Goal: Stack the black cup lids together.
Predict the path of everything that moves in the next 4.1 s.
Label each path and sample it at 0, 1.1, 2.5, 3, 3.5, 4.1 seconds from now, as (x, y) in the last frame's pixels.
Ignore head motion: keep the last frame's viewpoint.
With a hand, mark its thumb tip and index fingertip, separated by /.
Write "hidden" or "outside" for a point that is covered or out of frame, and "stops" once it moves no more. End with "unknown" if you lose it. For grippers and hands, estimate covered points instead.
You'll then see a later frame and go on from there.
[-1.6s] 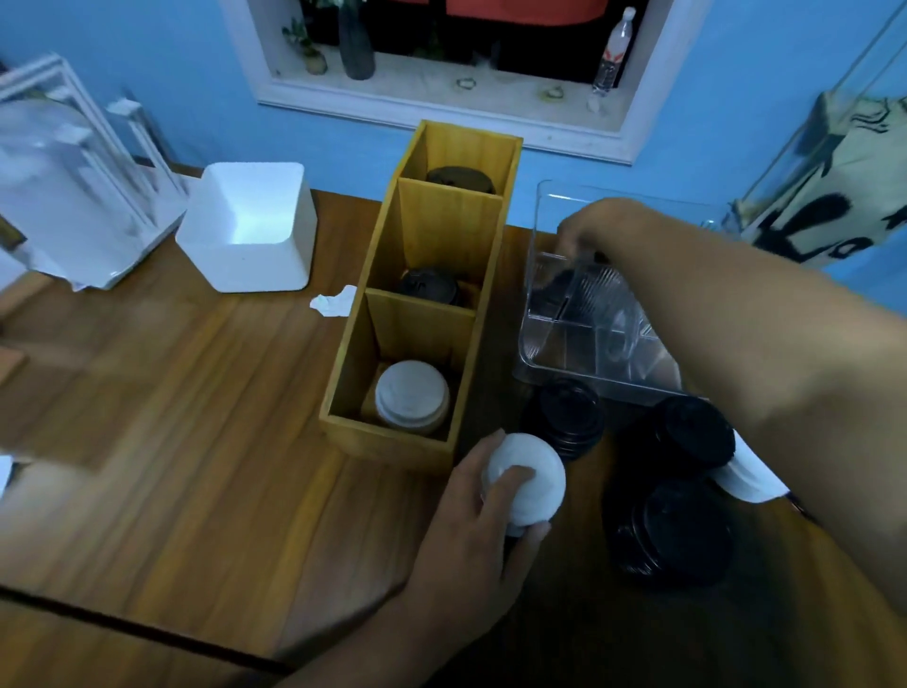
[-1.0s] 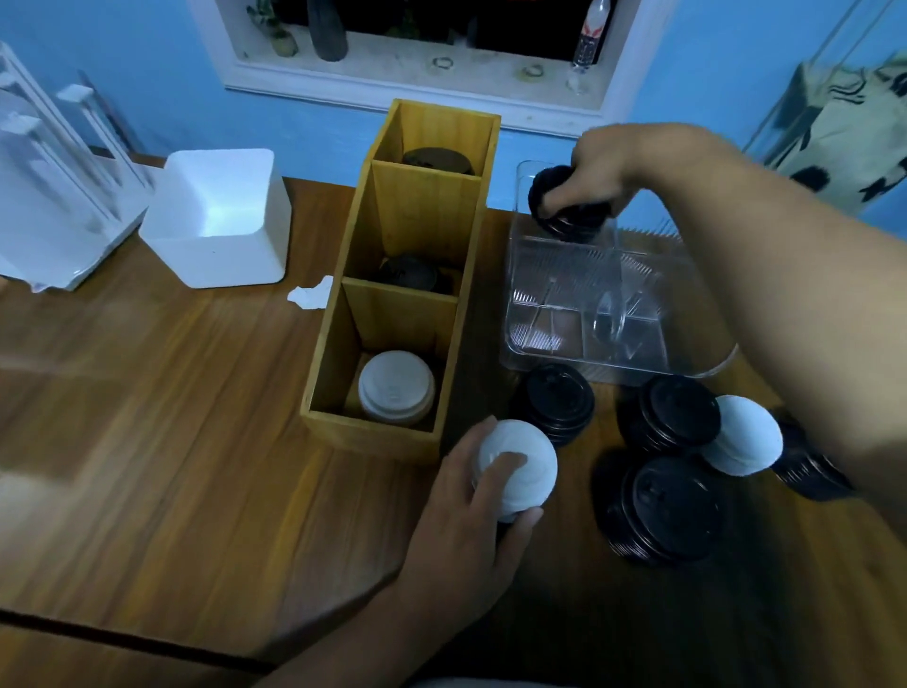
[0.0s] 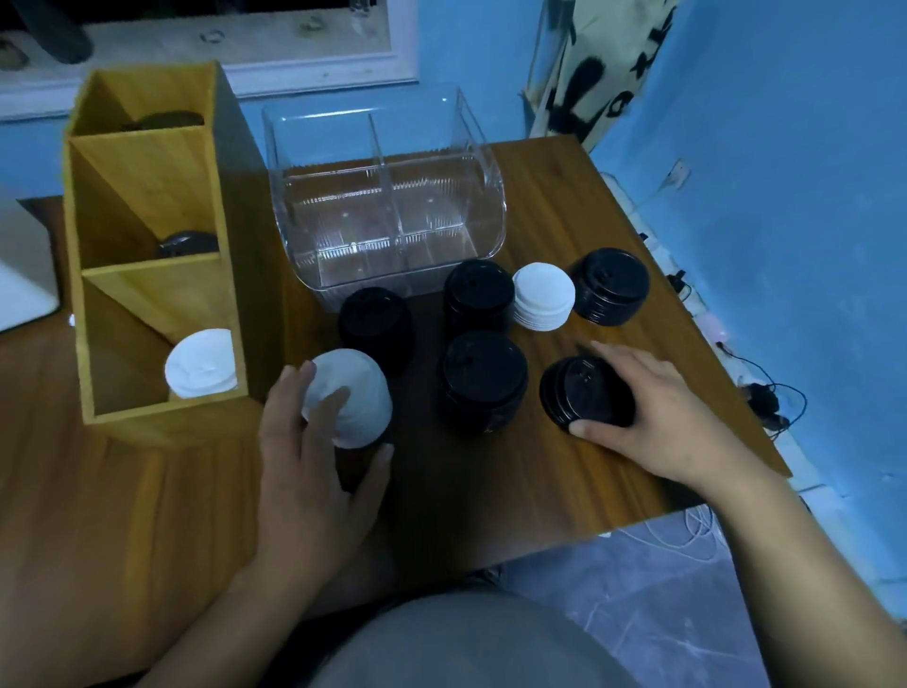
short stack of black cup lids: (585, 396) (491, 367) (577, 393) (576, 418) (571, 341) (485, 367)
large stack of black cup lids: (482, 380) (474, 402) (493, 378) (494, 378) (488, 375) (474, 404)
left hand: (381, 440)/(339, 391) (517, 408)/(451, 335) (528, 416)/(457, 337) (528, 414)/(456, 336) (527, 409)/(452, 335) (515, 409)/(451, 336)
right hand: (571, 429)/(589, 340) (479, 403)/(461, 320) (560, 419)/(582, 340) (560, 431)/(559, 372) (545, 368)/(558, 300) (465, 389)/(465, 326)

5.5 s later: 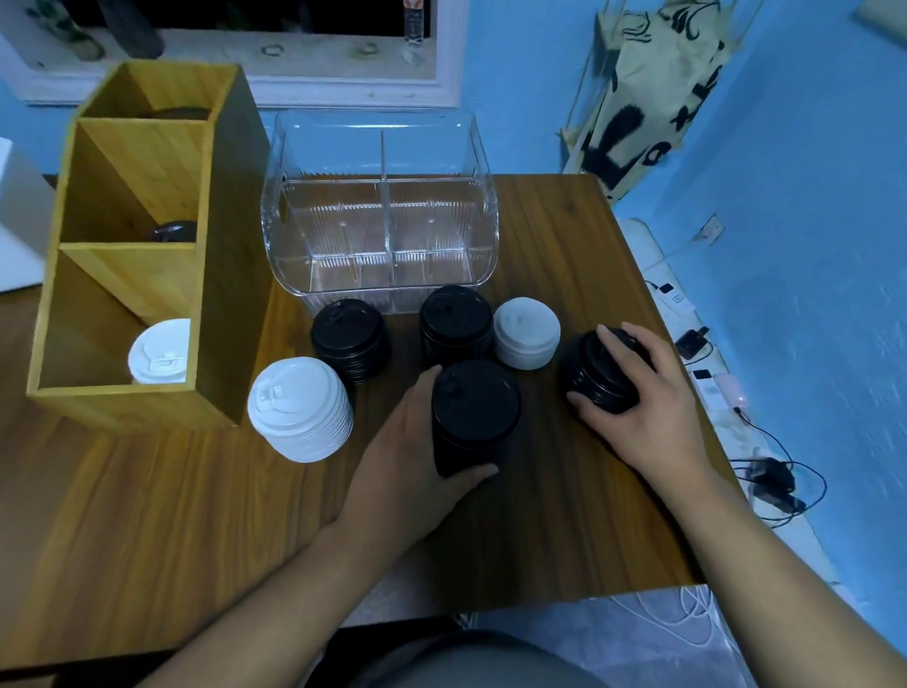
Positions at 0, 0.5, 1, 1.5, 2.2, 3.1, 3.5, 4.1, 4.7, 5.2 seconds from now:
large stack of black cup lids: (475, 414) (461, 438) (454, 436) (454, 435) (420, 408) (253, 422) stops
short stack of black cup lids: (605, 369) (489, 381) (464, 389) (460, 400) hidden hidden hidden hidden hidden hidden
stack of small black cup lids: (350, 338) (350, 338) (350, 338) (350, 338) (350, 338) (343, 343) (389, 395) (495, 420) (454, 378) (438, 407)
stack of small black cup lids: (455, 322) (455, 322) (455, 322) (455, 322) (455, 322) (455, 322) (455, 322) (455, 322) (510, 340) (463, 362)
large stack of white cup lids: (300, 409) (300, 409) (300, 409) (300, 409) (295, 429) (156, 465) stops
left hand: (495, 471)/(438, 366) (500, 464)/(448, 366) (487, 458)/(435, 361) (480, 461)/(440, 371) (313, 472)/(283, 414) (187, 509)/(122, 452) (263, 555)/(258, 518) (450, 400)/(416, 327) (482, 419)/(453, 360) (475, 424)/(454, 378)
right hand: (576, 395)/(605, 330) (455, 420)/(486, 329) (440, 427)/(456, 340) (438, 444)/(455, 354) (396, 470)/(413, 381) (339, 382)/(337, 319) (387, 436)/(390, 373) (475, 459)/(491, 401) (482, 392)/(507, 310) (444, 415)/(435, 341)

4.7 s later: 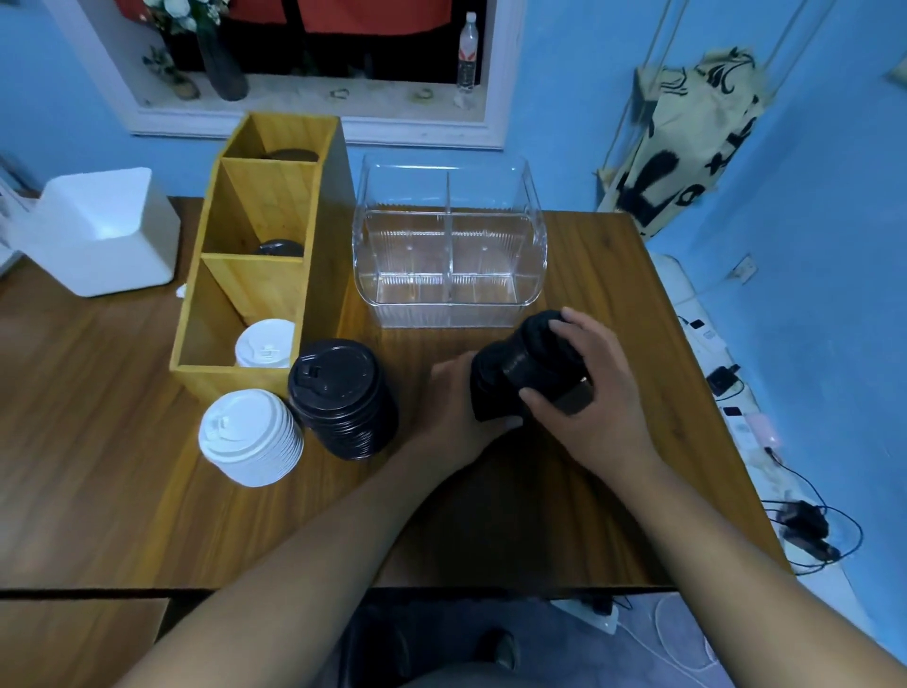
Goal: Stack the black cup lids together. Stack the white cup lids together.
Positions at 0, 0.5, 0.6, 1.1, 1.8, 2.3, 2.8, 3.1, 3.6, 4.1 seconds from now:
stack of small black cup lids: (500, 383) (487, 406) (487, 406) (463, 400) (437, 390) stops
stack of small black cup lids: (551, 353) (507, 370) (504, 371) hidden hidden hidden hidden hidden hidden hidden
large stack of white cup lids: (251, 437) (251, 437) (251, 437) (251, 437) (252, 436) (259, 512) (498, 501) (541, 445) (536, 435) (535, 413)
short stack of white cup lids: (570, 346) (570, 346) (570, 346) (570, 346) (570, 346) (564, 355) (565, 420) (592, 409) (554, 399) (541, 392)
left hand: (523, 420)/(500, 367) (518, 423)/(502, 382) (516, 417)/(502, 384) (473, 435)/(439, 372) (279, 483)/(224, 434) (294, 556)/(248, 505) (515, 564)/(496, 495) (559, 492)/(535, 420) (559, 459)/(514, 386) (548, 442)/(504, 378)
right hand: (529, 393)/(554, 324) (494, 411)/(491, 347) (491, 416)/(486, 356) (457, 429)/(458, 365) (449, 435)/(468, 356) (545, 395)/(559, 349) (562, 467)/(574, 422) (579, 446)/(604, 394) (545, 441)/(558, 376) (532, 437)/(545, 376)

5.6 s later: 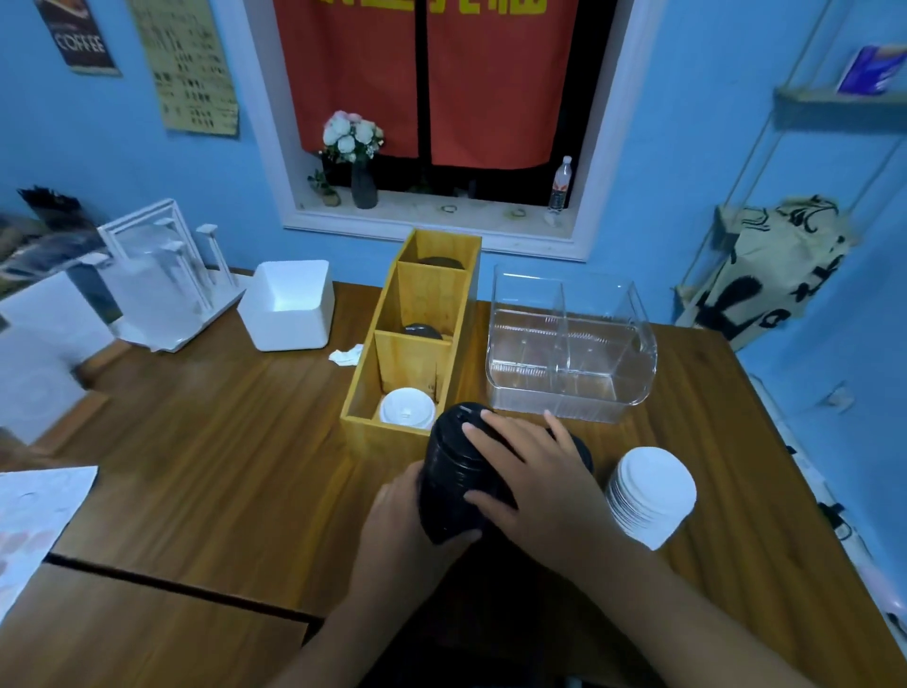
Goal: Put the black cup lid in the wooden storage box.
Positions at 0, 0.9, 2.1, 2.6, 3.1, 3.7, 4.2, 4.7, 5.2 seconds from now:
large stack of black cup lids: (463, 472) (432, 195) (434, 227) stops
stack of small black cup lids: (580, 457) (580, 457) (580, 457) (580, 457) (542, 479) (543, 488) (451, 312) (429, 282) (424, 300)
left hand: (482, 535)/(445, 468) (448, 246)/(410, 205) (437, 251)/(415, 206) (432, 306)/(409, 256) (551, 530)/(530, 443) (545, 532)/(534, 459) (460, 365)/(429, 296) (426, 318)/(394, 254) (413, 314)/(411, 270)
right hand: (470, 488)/(470, 424) (433, 199)/(430, 147) (438, 246)/(433, 205) (496, 291)/(493, 252) (549, 467)/(546, 433) (540, 517)/(550, 467) (452, 333)/(458, 283) (429, 297)/(440, 251) (423, 323)/(423, 292)

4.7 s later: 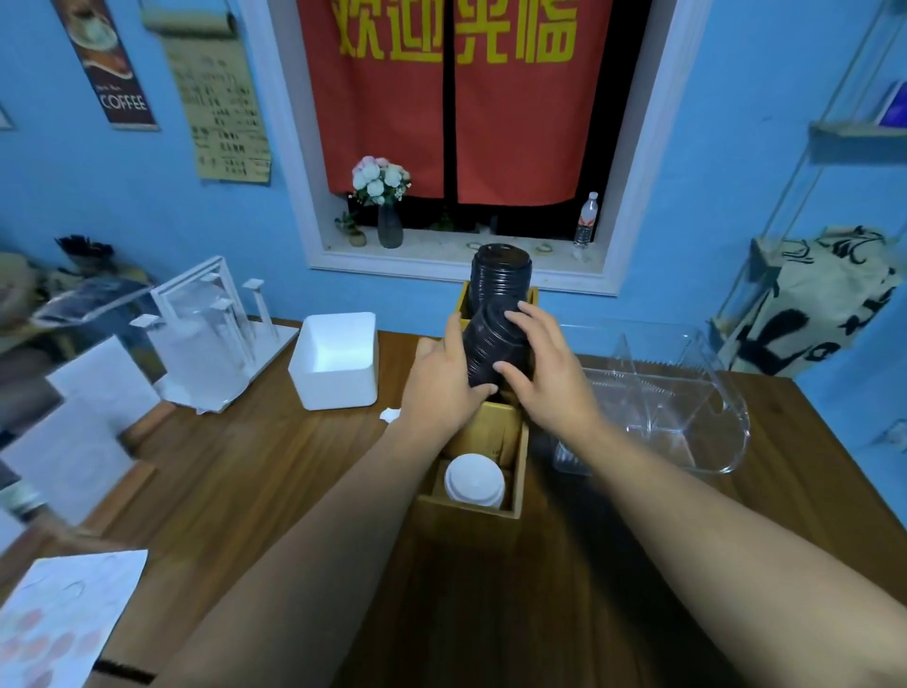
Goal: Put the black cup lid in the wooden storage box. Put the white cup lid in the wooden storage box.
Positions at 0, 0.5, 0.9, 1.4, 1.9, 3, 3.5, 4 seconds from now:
stack of small black cup lids: (496, 345) (489, 363) (496, 363) stops
large stack of white cup lids: (794, 573) (794, 573) (794, 573) (810, 592) (823, 608) (502, 447) (480, 460) (485, 465)
left hand: (495, 384)/(460, 317) (481, 380)/(477, 333) (494, 378)/(480, 333) (642, 509)/(639, 457) (776, 655)/(725, 549) (502, 477)/(450, 397) (487, 477)/(454, 402) (480, 485)/(459, 426)
right hand: (501, 364)/(511, 314) (491, 388)/(489, 354) (521, 382)/(508, 346) (722, 549)/(692, 510) (788, 635)/(795, 571) (486, 466)/(488, 400) (479, 473)/(467, 430) (499, 474)/(489, 420)

